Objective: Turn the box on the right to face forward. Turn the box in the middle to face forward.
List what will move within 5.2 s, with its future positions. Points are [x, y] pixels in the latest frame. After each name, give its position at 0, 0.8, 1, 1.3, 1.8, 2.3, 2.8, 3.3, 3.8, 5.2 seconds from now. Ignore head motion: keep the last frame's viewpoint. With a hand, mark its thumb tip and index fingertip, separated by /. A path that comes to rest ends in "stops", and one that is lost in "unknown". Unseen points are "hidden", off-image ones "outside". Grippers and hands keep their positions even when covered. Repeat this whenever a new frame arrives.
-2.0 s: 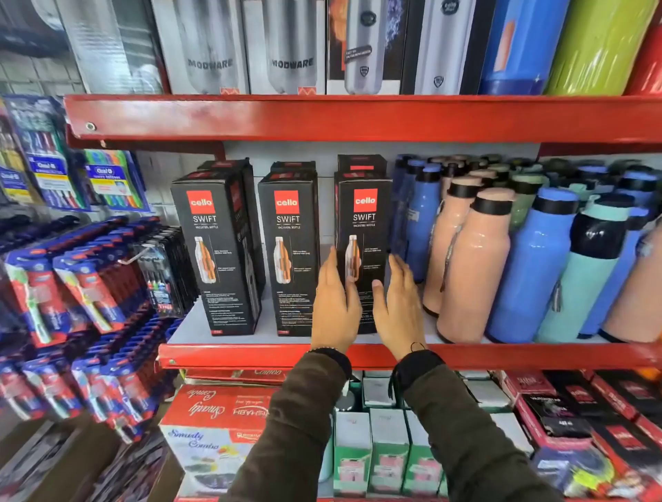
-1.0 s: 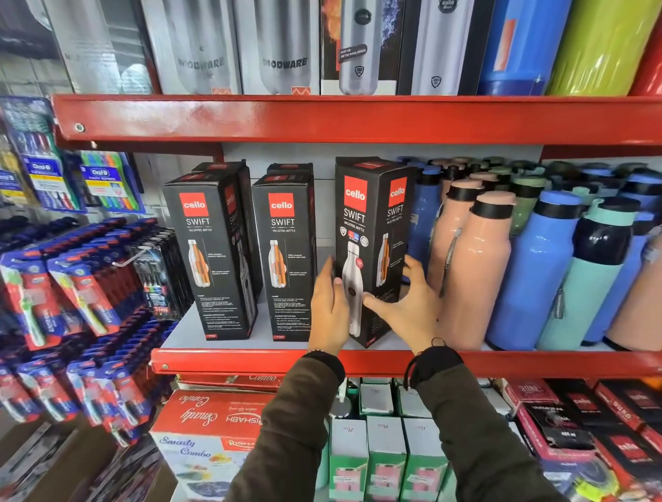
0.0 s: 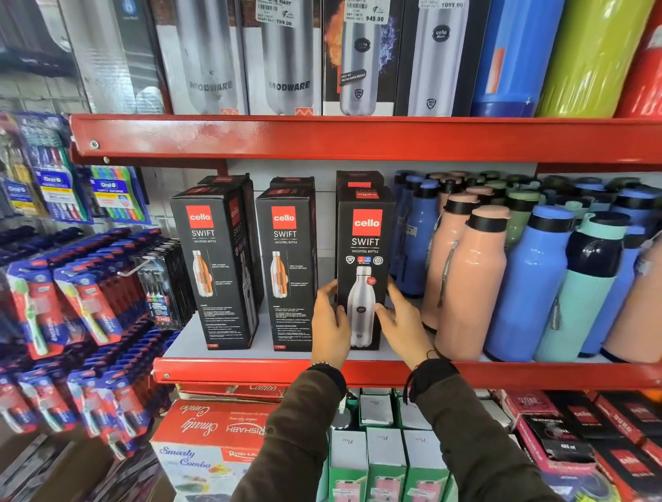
left hand: [337, 310]/[337, 283] [335, 309]/[334, 281] [335, 310]/[334, 282] [340, 307]/[329, 282] [284, 294]/[274, 264] [260, 293]/[267, 281] [242, 296]/[265, 289] [257, 298]/[264, 287] [259, 304]/[261, 294] [211, 297]/[204, 276]
right hand: [377, 307]/[381, 272] [372, 314]/[380, 275] [373, 314]/[382, 275] [375, 307]/[386, 279] [327, 296]/[325, 276] [297, 309]/[310, 285] [267, 311]/[310, 280] [277, 316]/[305, 270] [297, 310]/[306, 277] [252, 301]/[256, 288]

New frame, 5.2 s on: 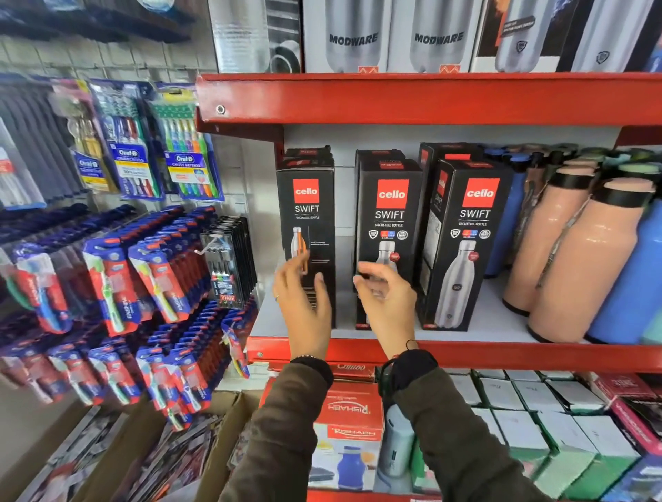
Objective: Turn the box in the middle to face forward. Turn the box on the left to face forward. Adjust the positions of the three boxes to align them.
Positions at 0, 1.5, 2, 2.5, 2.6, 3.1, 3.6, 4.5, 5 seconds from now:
left hand: [316, 275]/[307, 254] [272, 273]/[278, 258] [276, 280]/[280, 265] [280, 281]/[282, 265] [283, 281]/[283, 265] [281, 286]/[282, 271] [277, 291]/[278, 277] [359, 283]/[350, 273] [355, 291]/[352, 286]
right hand: [357, 280]/[358, 267] [296, 287]/[328, 246] [312, 285]/[323, 254] [318, 283]/[328, 256] [321, 282]/[330, 256] [325, 288]/[331, 265] [324, 295]/[330, 271] [398, 287]/[405, 276] [401, 296]/[404, 284]

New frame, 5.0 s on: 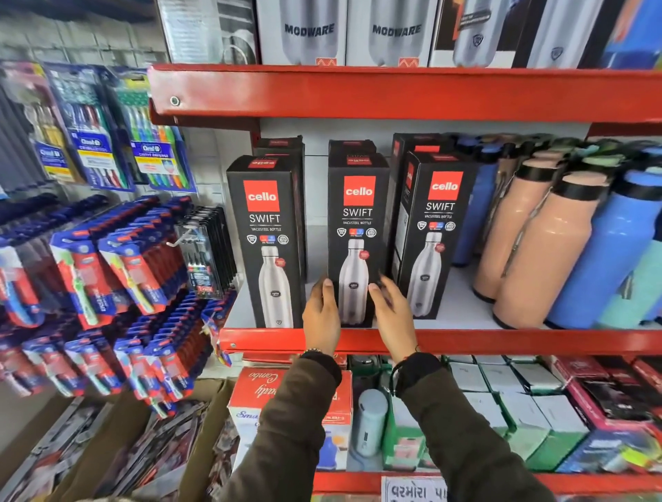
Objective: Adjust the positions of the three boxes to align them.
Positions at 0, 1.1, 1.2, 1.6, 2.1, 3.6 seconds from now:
left hand: [326, 282]/[325, 276] [376, 294]/[364, 264] [399, 292]/[395, 261] [403, 274]/[392, 266] [404, 281]/[400, 274] [409, 291]/[400, 282]
right hand: [370, 287]/[375, 274] [435, 290]/[439, 271] [445, 286]/[457, 267] [437, 283]/[439, 271] [442, 288]/[439, 278] [452, 305]/[450, 294]

